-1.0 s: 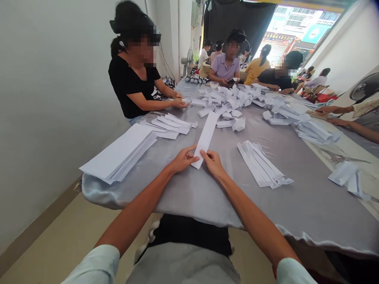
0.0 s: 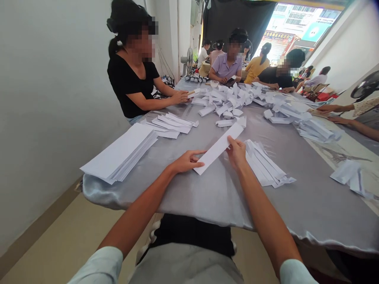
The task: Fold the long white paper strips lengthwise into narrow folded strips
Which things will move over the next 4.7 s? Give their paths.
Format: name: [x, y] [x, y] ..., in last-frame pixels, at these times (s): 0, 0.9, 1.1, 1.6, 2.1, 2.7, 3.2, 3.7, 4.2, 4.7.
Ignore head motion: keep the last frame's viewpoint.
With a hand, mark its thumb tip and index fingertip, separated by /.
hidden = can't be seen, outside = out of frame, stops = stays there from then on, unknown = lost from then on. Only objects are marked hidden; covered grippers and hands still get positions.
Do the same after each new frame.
long white paper strip: [219, 148] [210, 143] [202, 148] [196, 152] [204, 141] [219, 154] [232, 155] [248, 155] [246, 155] [247, 150]
long white paper strip: [119, 148] [119, 148] [119, 148] [119, 148] [119, 148] [119, 148] [119, 148] [124, 144] [124, 144] [131, 137]
left hand: [206, 166]/[209, 152] [190, 141]/[187, 143] [182, 138]/[181, 141] [180, 140]/[171, 136] [179, 137]/[175, 136] [188, 143]/[189, 144] [192, 154]/[196, 151] [140, 154]/[131, 142] [130, 156]/[124, 141] [135, 145]/[131, 130]
right hand: [228, 136]/[227, 142] [239, 134]/[236, 140] [226, 143]/[225, 149] [211, 160]/[206, 149] [216, 148]/[216, 147] [235, 163]/[233, 159] [242, 171]/[242, 169] [256, 169]/[259, 166] [245, 167]/[248, 161] [225, 157]/[226, 150]

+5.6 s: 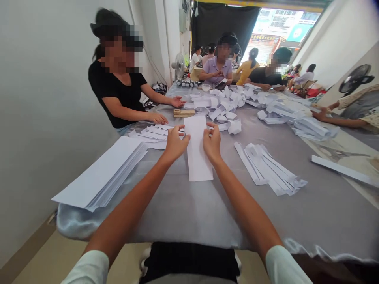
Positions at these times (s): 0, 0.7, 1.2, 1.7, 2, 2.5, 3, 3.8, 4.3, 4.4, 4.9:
long white paper strip: [198, 148] [205, 147] [206, 147] [204, 148] [197, 147] [189, 141] [175, 139] [167, 146] [176, 135] [182, 134] [200, 126]
left hand: [189, 136]/[186, 127] [200, 133]/[200, 124] [202, 133]/[201, 127] [205, 127]/[201, 130] [202, 125]/[199, 128] [190, 120]/[189, 121] [173, 119]/[173, 120] [167, 117]/[168, 115] unknown
right hand: [207, 130]/[207, 125] [203, 131]/[207, 129] [205, 130]/[205, 132] [201, 129]/[203, 134] [197, 131]/[200, 136] [186, 143]/[192, 142] [178, 166]/[181, 163] [181, 173]/[185, 176] [190, 155]/[188, 159] [191, 154]/[189, 157] [193, 144]/[197, 149]

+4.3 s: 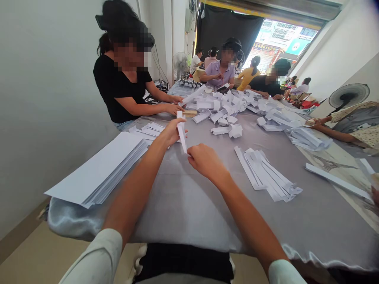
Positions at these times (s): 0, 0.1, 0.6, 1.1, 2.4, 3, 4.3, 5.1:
long white paper strip: [182, 134] [187, 134] [206, 128] [211, 124] [214, 131] [214, 138] [209, 111] [213, 140]
right hand: [193, 156]/[191, 160] [194, 155]/[192, 157] [196, 145]/[199, 150] [198, 140]/[206, 137] [199, 139]/[200, 143] [208, 132]/[209, 136] [199, 135]/[200, 141] [224, 127]/[225, 132]

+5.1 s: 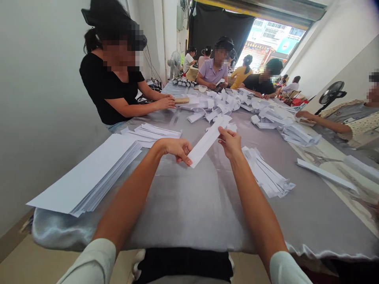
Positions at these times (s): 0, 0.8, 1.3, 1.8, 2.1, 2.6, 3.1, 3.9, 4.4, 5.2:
long white paper strip: [208, 140] [205, 118] [212, 117] [204, 128] [192, 126] [148, 125] [155, 133] hidden hidden hidden
long white paper strip: [89, 170] [89, 170] [89, 170] [89, 170] [89, 170] [89, 170] [89, 170] [85, 176] [86, 181] [201, 149]
left hand: [191, 167]/[192, 164] [202, 147]/[198, 147] [202, 149]/[197, 150] [181, 120]/[177, 119] [194, 127]/[189, 127] [153, 121]/[150, 124] [163, 115]/[151, 105] [208, 138]/[221, 136] [211, 144]/[223, 145] [194, 135]/[191, 132]
right hand: [218, 127]/[220, 132] [220, 128]/[222, 126] [203, 132]/[205, 132] [222, 126]/[228, 123] [208, 132]/[215, 128] [208, 132]/[214, 129] [200, 140]/[203, 135] [108, 180]/[94, 183] [114, 178]/[107, 184] [212, 146]/[208, 145]

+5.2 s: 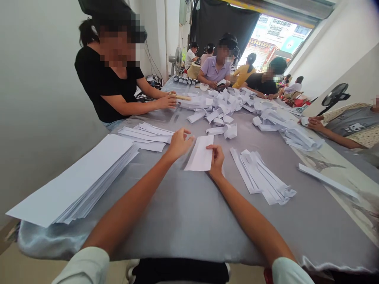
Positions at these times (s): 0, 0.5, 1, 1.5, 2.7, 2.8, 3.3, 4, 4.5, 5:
long white paper strip: [201, 153] [200, 156] [197, 159] [193, 160] [195, 159] [195, 159] stops
left hand: [193, 138]/[191, 135] [199, 147]/[197, 144] [198, 147]/[197, 146] [196, 147]/[194, 146] [197, 145]/[192, 142] [194, 143]/[193, 142] [192, 148]/[195, 143] [197, 142]/[199, 144] [199, 146]/[199, 146] [200, 146]/[198, 147]
right hand: [211, 150]/[208, 149] [211, 151]/[214, 144] [204, 146]/[207, 143] [208, 146]/[203, 146] [204, 145]/[199, 149] [202, 146]/[199, 147] [201, 147]/[202, 144] [198, 149]/[202, 142] [204, 146]/[200, 151] [199, 149]/[202, 157]

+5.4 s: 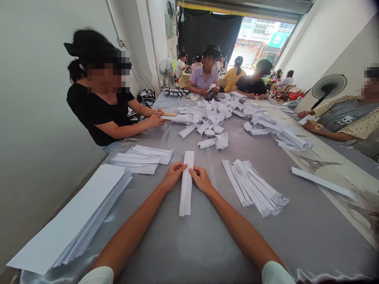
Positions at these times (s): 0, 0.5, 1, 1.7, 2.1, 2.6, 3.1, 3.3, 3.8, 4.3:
long white paper strip: [187, 182] [187, 184] [188, 189] [189, 198] [190, 194] [190, 187] [191, 182] [192, 183] [193, 180] [197, 176]
left hand: [188, 165]/[186, 168] [186, 163]/[187, 168] [188, 165]/[188, 168] [186, 163]/[187, 168] [188, 165]/[190, 170] [193, 170]/[191, 175] [195, 172]/[193, 176] [195, 172]/[193, 177] [196, 173]/[191, 180] [196, 173]/[189, 182]
right hand: [190, 170]/[194, 177] [190, 172]/[193, 178] [189, 171]/[193, 181] [189, 172]/[194, 182] [192, 167]/[194, 177] [198, 163]/[200, 172] [198, 164]/[199, 170] [200, 165]/[200, 169] [200, 164]/[200, 168] [204, 161]/[202, 164]

